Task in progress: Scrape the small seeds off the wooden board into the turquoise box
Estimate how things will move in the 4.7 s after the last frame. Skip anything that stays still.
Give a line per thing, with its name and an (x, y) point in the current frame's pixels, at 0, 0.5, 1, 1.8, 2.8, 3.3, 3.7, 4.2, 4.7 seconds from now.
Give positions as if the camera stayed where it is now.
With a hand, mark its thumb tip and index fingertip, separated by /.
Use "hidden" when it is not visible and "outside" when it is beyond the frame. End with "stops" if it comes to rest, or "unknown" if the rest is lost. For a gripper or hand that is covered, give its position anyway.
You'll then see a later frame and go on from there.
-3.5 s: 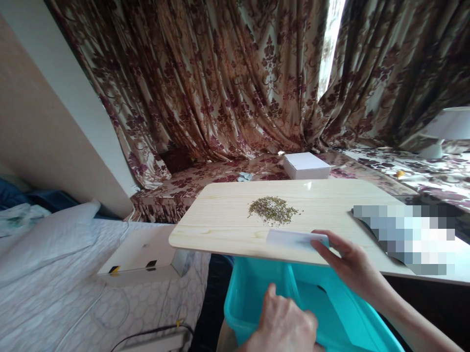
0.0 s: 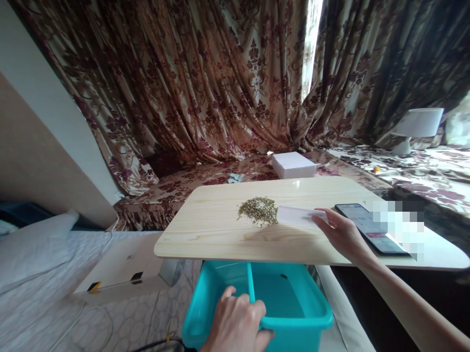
turquoise two-compartment plastic box: (258, 301) (257, 301) (258, 303) (257, 302) (257, 301) (258, 296) (268, 297) (281, 298) (286, 301)
white scraper card: (301, 217) (300, 219) (303, 222) (305, 222) (296, 228) (302, 243) (300, 213) (298, 216) (302, 219)
right hand: (315, 216)/(312, 214) (314, 218)/(310, 216) (316, 220)/(313, 217) (319, 222)/(315, 219) (310, 227)/(306, 225) (318, 240)/(312, 238) (311, 210)/(308, 211) (308, 213)/(305, 215) (314, 218)/(309, 216)

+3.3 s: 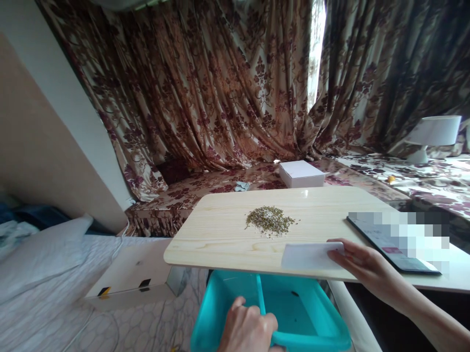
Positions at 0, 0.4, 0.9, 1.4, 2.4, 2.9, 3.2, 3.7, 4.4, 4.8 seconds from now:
turquoise two-compartment plastic box: (267, 311) (278, 313) (291, 315) (297, 319) (317, 324) (320, 327) (298, 325) (272, 322) (270, 315) (273, 316)
white scraper card: (312, 256) (309, 224) (307, 228) (311, 231) (316, 239) (317, 242) (316, 241) (314, 245) (305, 246) (314, 233)
right hand: (328, 253)/(322, 251) (320, 222)/(317, 223) (317, 225)/(314, 227) (323, 230)/(318, 228) (330, 236)/(324, 232) (330, 241)/(324, 236) (328, 239)/(321, 234) (328, 244)/(321, 237) (319, 244)/(313, 243) (326, 232)/(322, 230)

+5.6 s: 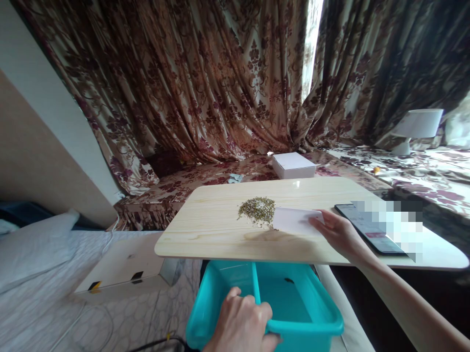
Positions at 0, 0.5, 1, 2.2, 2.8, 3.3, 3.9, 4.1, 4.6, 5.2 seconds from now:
turquoise two-compartment plastic box: (264, 301) (263, 296) (261, 290) (261, 296) (261, 298) (259, 296) (258, 296) (258, 296) (290, 300) (273, 302)
white scraper card: (298, 221) (305, 223) (304, 220) (302, 226) (299, 225) (299, 225) (296, 232) (299, 249) (298, 221) (292, 223)
left hand: (275, 339)/(266, 327) (272, 335)/(265, 320) (264, 316)/(264, 317) (272, 336)/(263, 318) (272, 333)/(263, 323) (271, 332)/(263, 322) (270, 335)/(260, 322) (270, 335)/(260, 323) (294, 337)/(296, 336) (288, 351)/(277, 331)
right hand: (308, 219)/(305, 219) (317, 222)/(312, 220) (315, 219)/(310, 217) (314, 224)/(310, 222) (311, 223)/(306, 221) (312, 225)/(307, 222) (308, 232)/(305, 231) (315, 245)/(308, 242) (309, 219)/(307, 221) (303, 220)/(299, 221)

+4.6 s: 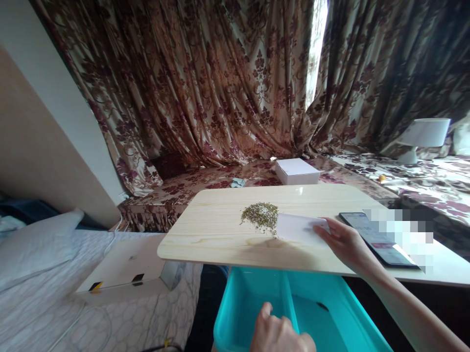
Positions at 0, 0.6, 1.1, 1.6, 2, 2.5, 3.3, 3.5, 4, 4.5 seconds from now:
turquoise two-compartment plastic box: (294, 310) (276, 311) (266, 309) (257, 308) (279, 315) (311, 319) (315, 320) (311, 318) (293, 316) (289, 305)
white scraper card: (302, 229) (297, 230) (298, 231) (295, 241) (313, 230) (302, 234) (292, 258) (300, 238) (299, 231) (294, 228)
left hand: (297, 350)/(300, 349) outside/(280, 342) outside/(268, 338) (269, 342)/(259, 333) outside/(282, 344) outside/(317, 350) outside/(323, 350) outside/(314, 350) outside/(296, 340) (292, 343)/(293, 342)
right hand: (313, 226)/(311, 228) (307, 228)/(304, 228) (310, 229)/(305, 228) (308, 239)/(306, 241) (325, 230)/(323, 229) (314, 235)/(311, 234) (306, 255)/(301, 251) (315, 241)/(309, 234) (309, 230)/(305, 227) (307, 229)/(303, 224)

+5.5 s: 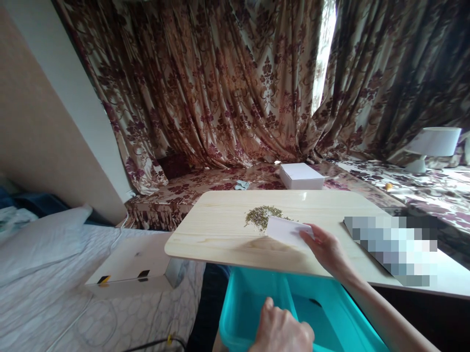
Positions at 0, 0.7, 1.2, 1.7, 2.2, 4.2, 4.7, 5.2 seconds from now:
turquoise two-compartment plastic box: (297, 312) (292, 308) (268, 305) (307, 310) (308, 313) hidden (272, 305) (268, 303)
white scraper card: (289, 233) (291, 231) (291, 240) (284, 232) (292, 241) (305, 231) (308, 236) (306, 239)
left hand: outside/(301, 340) (310, 351)/(296, 332) (283, 338)/(272, 327) outside/(318, 351) outside/(318, 348) unknown
right hand: (301, 230)/(297, 227) (302, 231)/(299, 227) (302, 241)/(298, 235) (294, 232)/(291, 228) (304, 240)/(299, 236) (317, 230)/(313, 230) (321, 236)/(316, 233) (318, 238)/(314, 234)

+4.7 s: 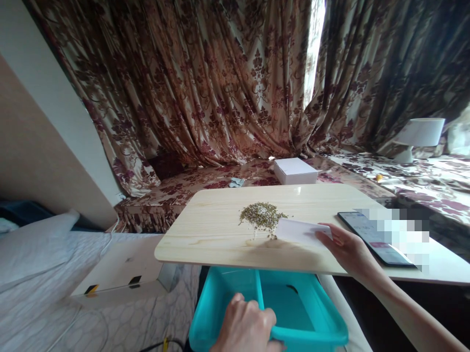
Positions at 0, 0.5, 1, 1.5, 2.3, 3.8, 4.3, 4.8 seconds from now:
turquoise two-compartment plastic box: (267, 308) (263, 307) (259, 305) (257, 305) (256, 305) (244, 305) (294, 319) (318, 322)
white scraper card: (303, 233) (301, 235) (296, 234) (292, 229) (294, 236) (279, 249) (316, 230) (304, 229)
left hand: (280, 345)/(270, 331) (274, 342)/(265, 329) (270, 341)/(261, 329) (270, 340)/(259, 328) (268, 337)/(258, 329) (255, 335)/(247, 327) outside outside
right hand: (316, 232)/(311, 229) (313, 235)/(310, 230) (308, 234)/(304, 229) (303, 229)/(299, 225) (306, 235)/(301, 230) (294, 249)/(287, 244) (331, 231)/(327, 227) (316, 228)/(312, 226)

